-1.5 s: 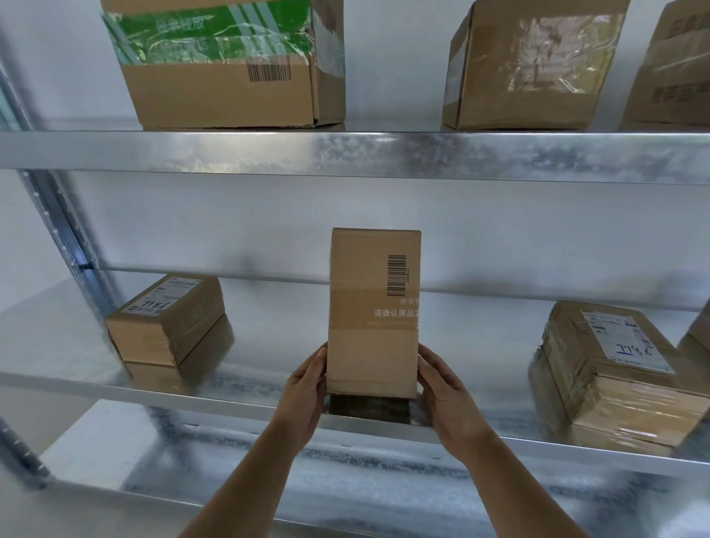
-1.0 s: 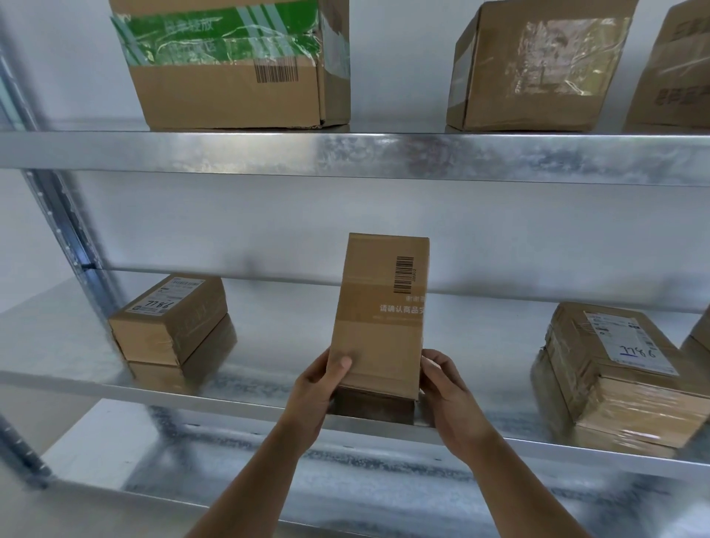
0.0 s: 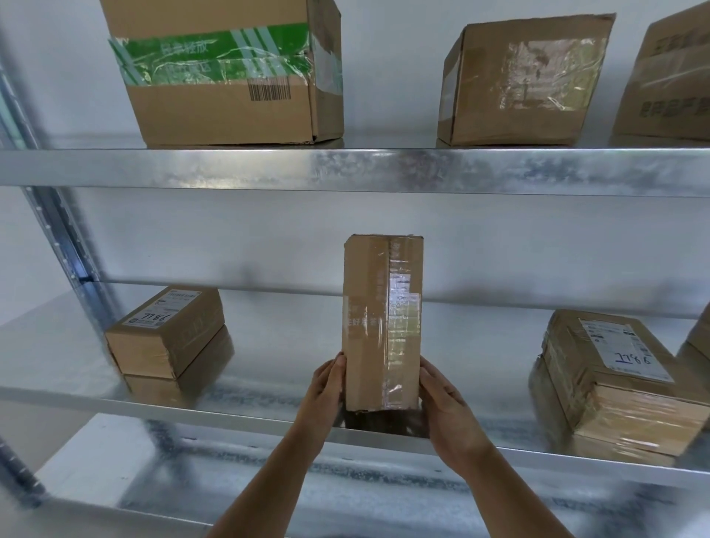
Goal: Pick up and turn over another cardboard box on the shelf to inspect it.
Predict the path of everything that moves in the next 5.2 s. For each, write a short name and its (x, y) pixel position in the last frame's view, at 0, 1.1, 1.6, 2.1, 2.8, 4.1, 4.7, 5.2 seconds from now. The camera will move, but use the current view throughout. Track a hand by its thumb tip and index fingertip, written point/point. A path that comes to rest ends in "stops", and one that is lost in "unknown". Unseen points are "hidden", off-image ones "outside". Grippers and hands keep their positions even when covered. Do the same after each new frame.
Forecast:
long cardboard box with black-scribbled label: (383, 323) (381, 334) (392, 312) (390, 331) (380, 319) (393, 327) (392, 337) (379, 356)
left hand: (340, 357)/(355, 355) (344, 324)/(359, 346) (342, 311)/(360, 302) (351, 345)/(361, 322) (340, 327)/(362, 335) (350, 314)/(374, 337) (349, 319)/(374, 340) (337, 328)/(368, 339)
right hand: (421, 373)/(404, 356) (421, 330)/(400, 343) (422, 321)/(397, 333) (419, 333)/(398, 334) (430, 328)/(408, 339) (432, 314)/(407, 324) (433, 321)/(407, 330) (426, 324)/(401, 344)

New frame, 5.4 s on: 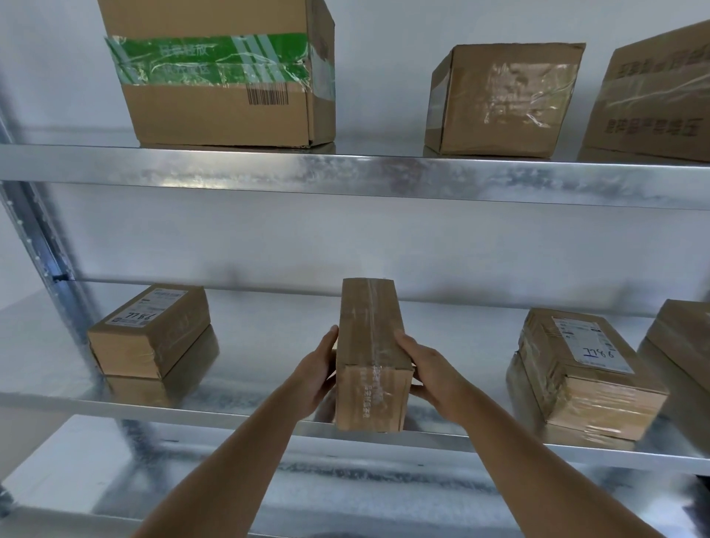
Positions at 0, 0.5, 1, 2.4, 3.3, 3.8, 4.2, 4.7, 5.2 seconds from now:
left hand: (335, 324)/(361, 344) (366, 303)/(353, 328) (367, 322)/(349, 336) (336, 330)/(345, 324) (362, 334)/(336, 354) (359, 337)/(338, 352) (356, 326)/(340, 346) (358, 313)/(350, 338) (365, 321)/(348, 339)
right hand: (397, 331)/(379, 347) (386, 309)/(388, 329) (379, 325)/(389, 339) (396, 323)/(410, 330) (385, 342)/(397, 350) (386, 344)/(395, 348) (399, 320)/(394, 357) (393, 317)/(408, 324) (379, 321)/(393, 338)

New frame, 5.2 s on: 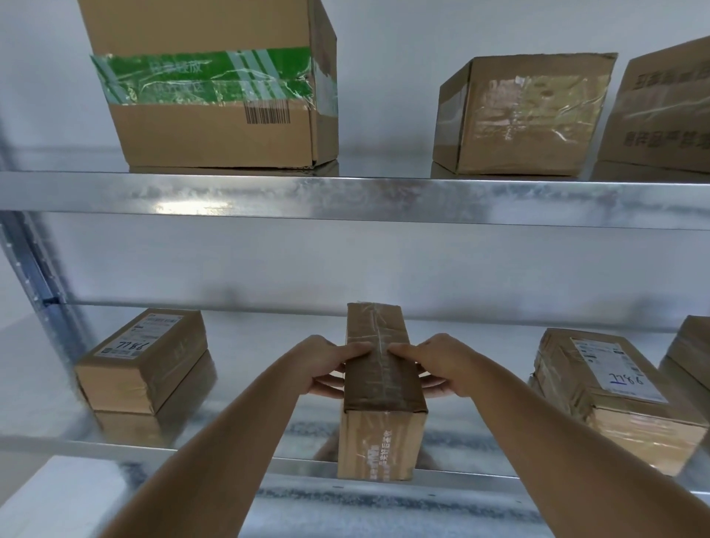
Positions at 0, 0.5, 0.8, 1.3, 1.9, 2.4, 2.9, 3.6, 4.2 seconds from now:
left hand: (374, 348)/(355, 367) (368, 355)/(352, 366) (366, 357)/(353, 364) (362, 346)/(354, 363) (341, 358)/(349, 366) (364, 358)/(341, 385) (365, 360)/(337, 385) (363, 363)/(341, 384) (357, 347)/(345, 370)
right hand: (388, 348)/(403, 366) (382, 358)/(395, 370) (381, 360)/(394, 371) (395, 340)/(391, 370) (410, 355)/(430, 354) (396, 366)/(409, 377) (388, 370)/(408, 379) (389, 374)/(403, 376) (409, 336)/(406, 367)

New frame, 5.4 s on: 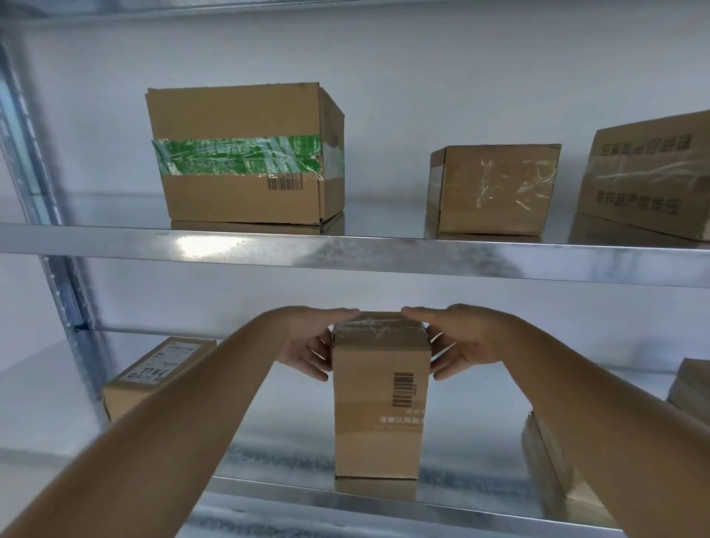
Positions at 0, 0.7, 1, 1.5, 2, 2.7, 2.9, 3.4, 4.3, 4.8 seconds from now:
long cardboard box with black-scribbled label: (379, 395) (380, 394) (381, 394) (379, 394) (381, 394) (380, 393) (378, 376) (376, 371) (371, 392) (373, 393)
left hand: (362, 316)/(341, 353) (367, 337)/(348, 357) (365, 340)/(348, 358) (366, 333)/(344, 358) (318, 372)/(335, 397) (329, 414)/(348, 421) (324, 399)/(346, 406) (320, 346)/(357, 357) (357, 323)/(339, 356) (358, 331)/(346, 355)
right hand: (400, 316)/(419, 349) (395, 339)/(410, 351) (396, 341)/(411, 350) (395, 332)/(413, 352) (446, 372)/(422, 408) (435, 417)/(409, 429) (434, 401)/(414, 408) (429, 348)/(406, 368) (388, 328)/(410, 360) (385, 335)/(398, 355)

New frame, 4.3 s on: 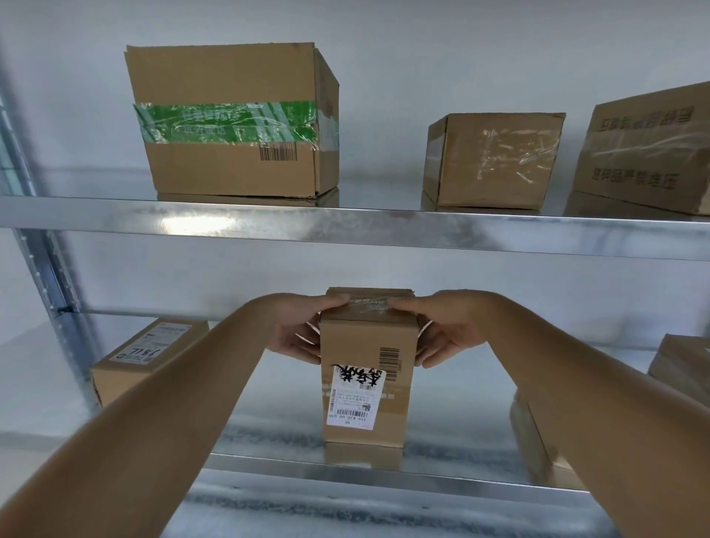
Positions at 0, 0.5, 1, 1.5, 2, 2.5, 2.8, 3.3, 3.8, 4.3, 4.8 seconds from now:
long cardboard box with black-scribbled label: (367, 368) (369, 369) (369, 368) (367, 366) (371, 362) (371, 388) (370, 400) (372, 399) (367, 393) (375, 375) (378, 373)
left hand: (353, 301)/(334, 334) (354, 309)/(341, 334) (355, 304)/(339, 332) (297, 331)/(323, 362) (312, 346)/(336, 364) (318, 355)/(343, 388) (317, 368)/(341, 400) (353, 463)/(346, 407) (325, 443)/(324, 407) (289, 390)/(299, 379) (299, 407)/(311, 401)
right hand: (384, 305)/(406, 337) (381, 313)/(394, 332) (382, 303)/(397, 334) (425, 346)/(406, 377) (411, 371)/(393, 383) (412, 369)/(409, 401) (409, 378)/(407, 411) (425, 339)/(412, 348) (430, 326)/(412, 342) (469, 370)/(446, 378) (449, 326)/(417, 339)

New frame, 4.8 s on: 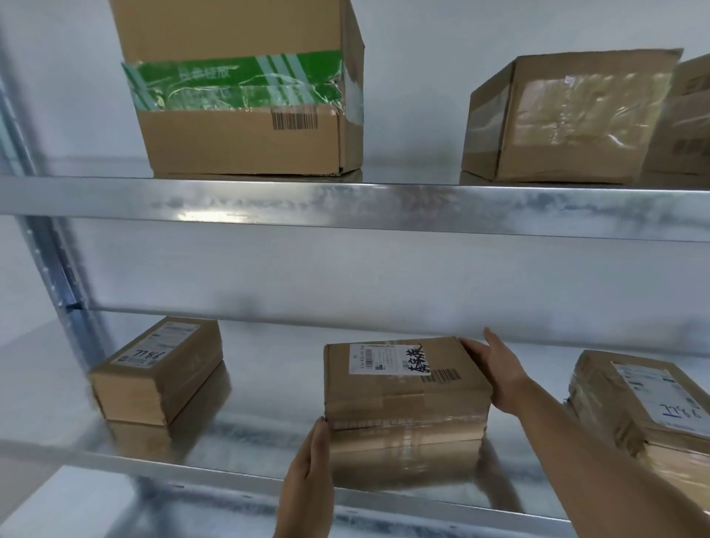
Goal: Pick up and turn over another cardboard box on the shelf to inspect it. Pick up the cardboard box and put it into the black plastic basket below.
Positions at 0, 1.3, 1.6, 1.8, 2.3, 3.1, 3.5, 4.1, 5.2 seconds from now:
long cardboard box with black-scribbled label: (406, 383) (403, 408) (402, 404) (402, 404) (399, 402) (395, 396) stops
left hand: (317, 421)/(330, 413) (343, 390)/(378, 407) (352, 387)/(387, 405) (361, 390)/(394, 408) (354, 396)/(388, 408) (366, 339)/(352, 326) (542, 364)/(507, 334) (599, 417)/(612, 437) (604, 456)/(607, 433)
right hand: (486, 329)/(448, 343) (463, 398)/(437, 395) (452, 415)/(436, 397) (449, 413)/(432, 392) (445, 409)/(429, 391) (498, 377)/(502, 360) (682, 369)/(671, 356) outside outside/(702, 438)

